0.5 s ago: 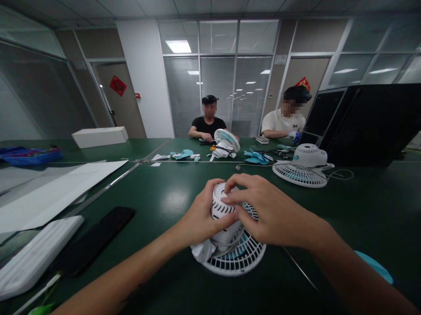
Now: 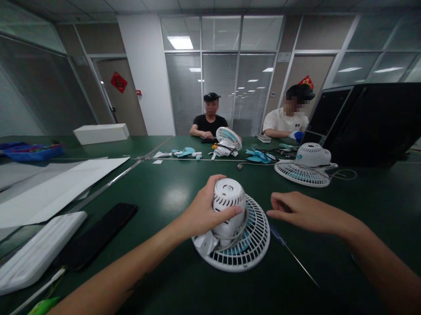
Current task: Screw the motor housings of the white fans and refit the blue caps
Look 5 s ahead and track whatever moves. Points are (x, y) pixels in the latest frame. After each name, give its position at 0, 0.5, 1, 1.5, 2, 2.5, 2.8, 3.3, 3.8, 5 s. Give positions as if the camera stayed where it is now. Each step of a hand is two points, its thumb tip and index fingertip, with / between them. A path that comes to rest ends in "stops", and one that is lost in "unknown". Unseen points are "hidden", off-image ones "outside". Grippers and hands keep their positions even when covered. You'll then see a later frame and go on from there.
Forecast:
white desk fan: (230, 225) (232, 225) (232, 228) (233, 228) (232, 228) (238, 228) (242, 226) stops
screwdriver with translucent blue handle: (287, 248) (291, 219) (252, 152) (238, 167) (234, 170) (243, 166) (250, 158) (252, 157) (249, 160) (251, 162)
left hand: (241, 209)/(229, 179) (242, 210)/(229, 180) (243, 213)/(231, 182) (245, 215)/(234, 177) (245, 214)/(235, 179) (250, 211)/(241, 177) (255, 202)/(252, 183) (245, 190)/(260, 186) stops
right hand: (265, 210)/(276, 214) (275, 204)/(279, 205) (257, 144)/(265, 120) (244, 162)/(244, 136) (237, 170)/(232, 141) (244, 160)/(234, 136) (245, 153)/(236, 136) (238, 151)/(228, 141) (239, 148)/(230, 145) (236, 153)/(246, 150)

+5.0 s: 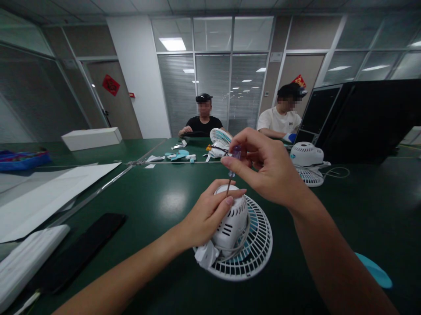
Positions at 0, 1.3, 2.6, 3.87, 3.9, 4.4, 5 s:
screwdriver with translucent blue handle: (232, 171) (298, 178) (295, 240) stops
round blue cap: (374, 270) (374, 270) (311, 203) (226, 197) (227, 196) (230, 197) (231, 197)
left hand: (232, 197)/(249, 191) (225, 201)/(239, 189) (225, 201)/(232, 183) (233, 199)/(229, 183) (233, 199)/(229, 184) (227, 195)/(235, 194) (224, 192)/(240, 193)
right hand: (220, 160)/(230, 156) (275, 177)/(286, 181) (312, 211)/(307, 193) (241, 207)/(224, 182) (241, 210)/(226, 179) (222, 219)/(235, 182) (221, 221)/(235, 184)

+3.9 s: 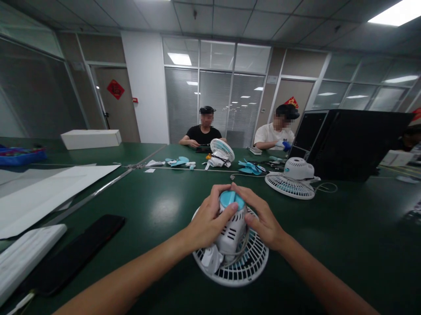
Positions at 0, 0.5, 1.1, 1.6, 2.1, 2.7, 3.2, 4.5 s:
left hand: (236, 204)/(232, 190) (230, 200)/(237, 200) (228, 197)/(242, 199) (230, 199)/(232, 199) (227, 184)/(231, 186) (240, 204)/(231, 200) (211, 184)/(213, 192) (230, 196)/(239, 197)
right hand: (244, 213)/(231, 185) (225, 223)/(236, 190) (224, 224)/(236, 191) (225, 224)/(235, 194) (224, 227)/(236, 191) (225, 225)/(236, 190) (223, 223)/(236, 185) (224, 222)/(236, 186)

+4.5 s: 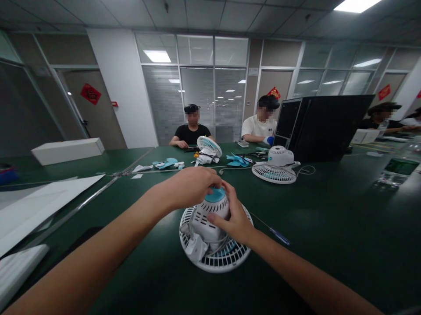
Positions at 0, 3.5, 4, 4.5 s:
white desk fan: (213, 230) (339, 209) (338, 208) (330, 204)
round blue cap: (214, 194) (340, 176) (340, 173) hidden
left hand: (211, 191)/(220, 190) (195, 207)/(197, 207) stops
right hand: (207, 216)/(217, 180) (334, 169)/(352, 178) (335, 165)/(344, 175) unknown

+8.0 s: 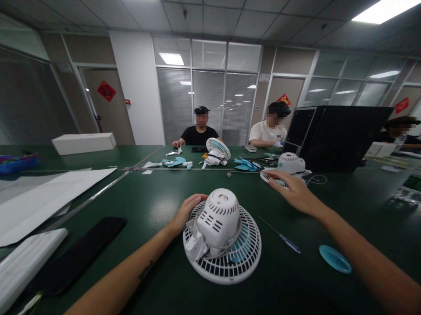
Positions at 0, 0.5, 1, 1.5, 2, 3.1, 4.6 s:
white desk fan: (221, 234) (223, 234) (226, 233) (227, 222) (222, 208) (223, 203) (221, 205)
left hand: (201, 198)/(208, 200) (203, 197)/(208, 202) (219, 232)/(218, 186) (229, 213)/(221, 180) (228, 201)/(216, 176) stops
right hand: (269, 181)/(263, 174) (328, 213)/(326, 214) (337, 218)/(330, 218) (326, 209)/(323, 207) (237, 171)/(232, 168) (231, 175)/(225, 174) (288, 240)/(298, 248)

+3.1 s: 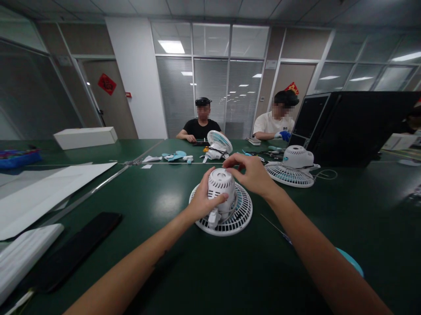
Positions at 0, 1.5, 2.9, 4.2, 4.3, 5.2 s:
screwdriver with translucent blue handle: (281, 232) (293, 236) hidden (231, 158) (233, 158) (230, 153)
left hand: (227, 195)/(216, 168) (227, 196)/(216, 168) (227, 196)/(215, 168) (229, 198)/(218, 170) (229, 198)/(218, 170) (232, 173)/(239, 179)
right hand: (230, 170)/(223, 169) (292, 240)/(302, 249) unknown

